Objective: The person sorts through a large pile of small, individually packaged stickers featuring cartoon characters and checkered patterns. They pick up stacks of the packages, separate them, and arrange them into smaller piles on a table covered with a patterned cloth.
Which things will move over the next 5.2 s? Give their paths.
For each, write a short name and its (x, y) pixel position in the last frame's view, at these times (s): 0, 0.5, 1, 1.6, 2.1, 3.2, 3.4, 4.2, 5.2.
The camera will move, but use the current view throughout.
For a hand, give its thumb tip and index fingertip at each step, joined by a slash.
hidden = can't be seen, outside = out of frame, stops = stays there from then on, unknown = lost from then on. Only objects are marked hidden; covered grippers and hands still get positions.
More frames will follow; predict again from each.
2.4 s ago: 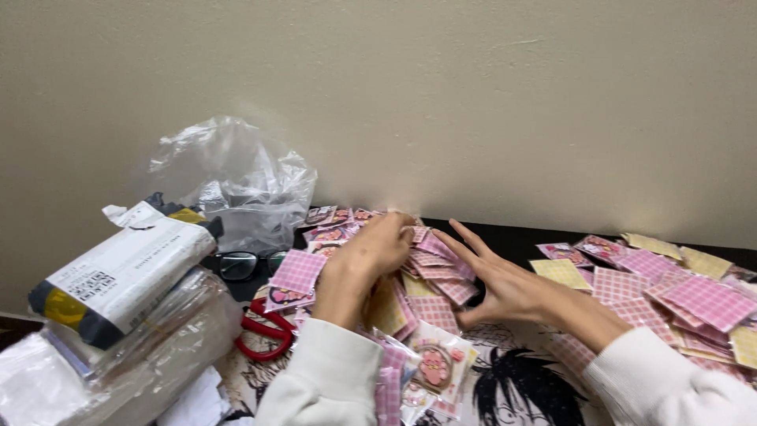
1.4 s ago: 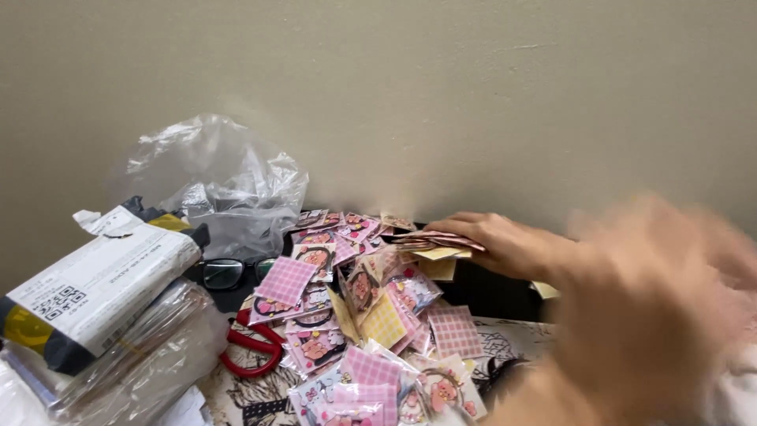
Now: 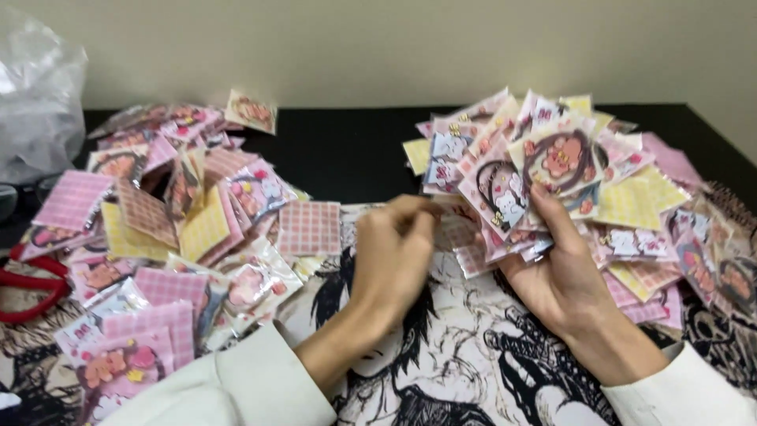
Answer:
stack of small cartoon packets: (520, 178) (466, 224) (474, 215) (459, 208) (450, 219) (463, 226) (463, 227) (461, 241) (488, 235)
cream bear packet with blue band: hidden (540, 215) (541, 195) (519, 195) (500, 204) (513, 200) (504, 203) (491, 207) (535, 205)
cream bear packet with purple band: (558, 160) (505, 194) (498, 189) (474, 179) (459, 191) (475, 188) (469, 189) (463, 212) (491, 213)
pink white-bunny packet with black band: (502, 193) (458, 257) (464, 264) (451, 252) (450, 264) (476, 264) (476, 265) (482, 287) (489, 294)
left hand: (425, 222)/(451, 209) (416, 211)/(436, 188) (457, 232)/(445, 191) (438, 217)/(413, 182) (431, 239)/(413, 164) (453, 214)/(446, 157) (461, 225)/(465, 119) (475, 258)/(449, 178) (505, 250)/(454, 185)
right hand: (529, 194)/(512, 176) (485, 234)/(454, 235) (492, 234)/(479, 264) (462, 225)/(471, 238) (457, 230)/(432, 218) (473, 223)/(457, 215) (470, 229)/(449, 215) (483, 215)/(456, 198) (517, 216)/(532, 182)

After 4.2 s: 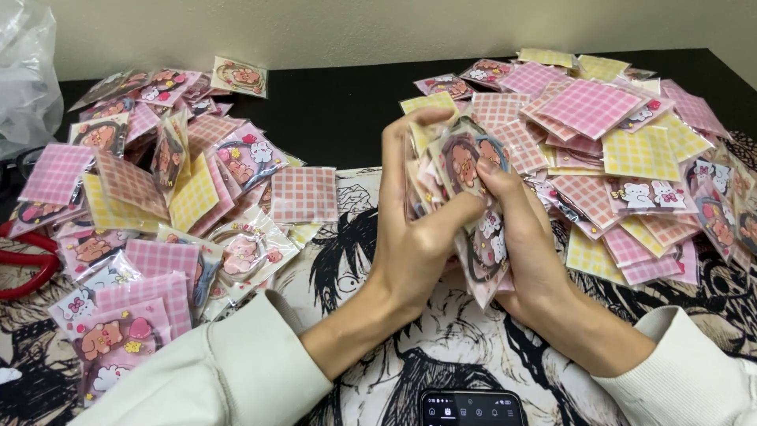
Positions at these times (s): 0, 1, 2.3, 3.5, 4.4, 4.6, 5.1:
stack of small cartoon packets: (461, 195) (491, 186) (472, 190) (475, 196) (477, 191) (473, 191) (470, 190)
cream bear packet with blue band: (493, 154) (543, 148) (521, 165) (536, 166) (629, 79) stops
cream bear packet with black band: hidden (512, 104) (513, 116) (521, 116) (521, 135) (517, 133) (516, 132)
cream bear packet with purple band: (464, 163) (493, 162) (478, 160) (481, 162) (477, 158) stops
pink white-bunny packet with black band: (485, 243) (491, 249) (462, 239) (465, 244) (464, 242) (462, 241) (458, 240)
left hand: (476, 210)/(446, 123) (508, 194)/(453, 135) (495, 195)/(490, 168) (505, 197)/(481, 167) (499, 193)/(483, 170) (493, 196)/(479, 173) (477, 197)/(478, 189)
right hand: (485, 165)/(457, 152) (522, 165)/(539, 129) (557, 152)/(551, 136) (592, 142)/(598, 112) (656, 96)/(676, 52) (597, 126)/(578, 128) (582, 131)/(559, 144)

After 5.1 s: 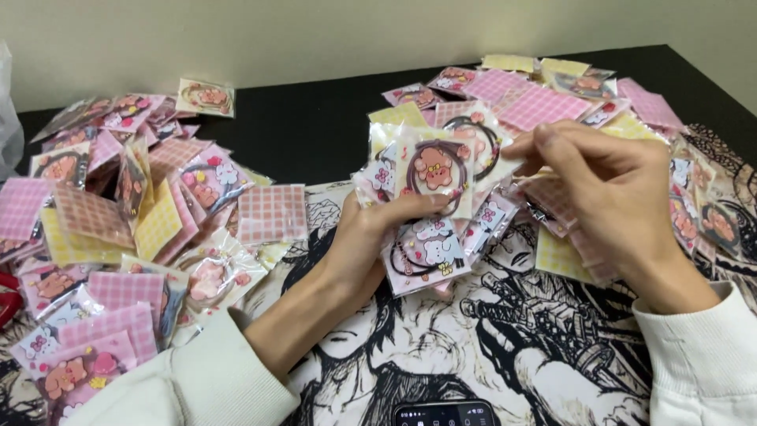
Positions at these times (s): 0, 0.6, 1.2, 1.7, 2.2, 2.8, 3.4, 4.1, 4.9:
cream bear packet with black band: (475, 142) (562, 50) (549, 88) (419, 95) stops
cream bear packet with purple band: (434, 170) (434, 172) (436, 171) (445, 177) (456, 180) (518, 115) (547, 97) stops
pink white-bunny packet with black band: (427, 252) (424, 251) (425, 254) (433, 258) (436, 261) (434, 326) (423, 336) (423, 336) (425, 324)
left hand: (442, 209)/(444, 200) (440, 209)/(446, 200) (441, 211)/(447, 203) (456, 218)/(451, 185) (461, 219)/(457, 184) (458, 209)/(455, 187) (458, 207)/(456, 190) (459, 215)/(450, 224) (456, 214)/(450, 211)
right hand: (538, 139)/(519, 151) (631, 81)/(603, 64) (588, 108)/(579, 92) (509, 158)/(484, 161) (520, 147)/(499, 156) (611, 92)/(578, 101) (596, 108)/(596, 92) (418, 409)/(360, 306) (415, 327)/(407, 259)

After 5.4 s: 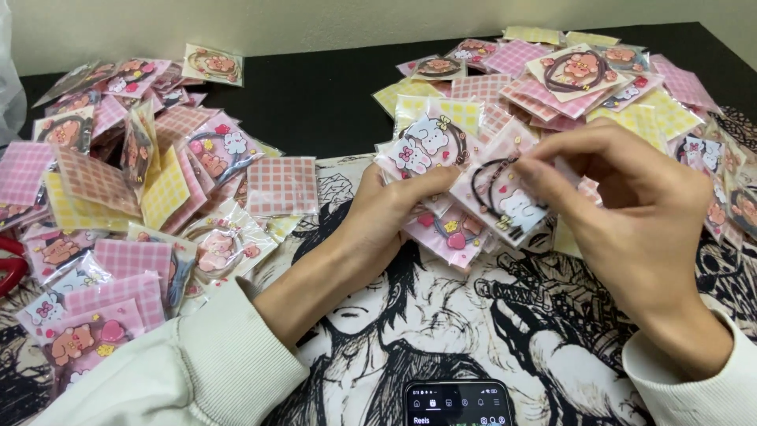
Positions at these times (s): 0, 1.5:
stack of small cartoon packets: (444, 178) (458, 184)
pink white-bunny packet with black band: (506, 193) (653, 52)
left hand: (460, 179)/(461, 167) (479, 191)/(471, 181)
right hand: (522, 169)/(531, 151) (671, 69)/(682, 26)

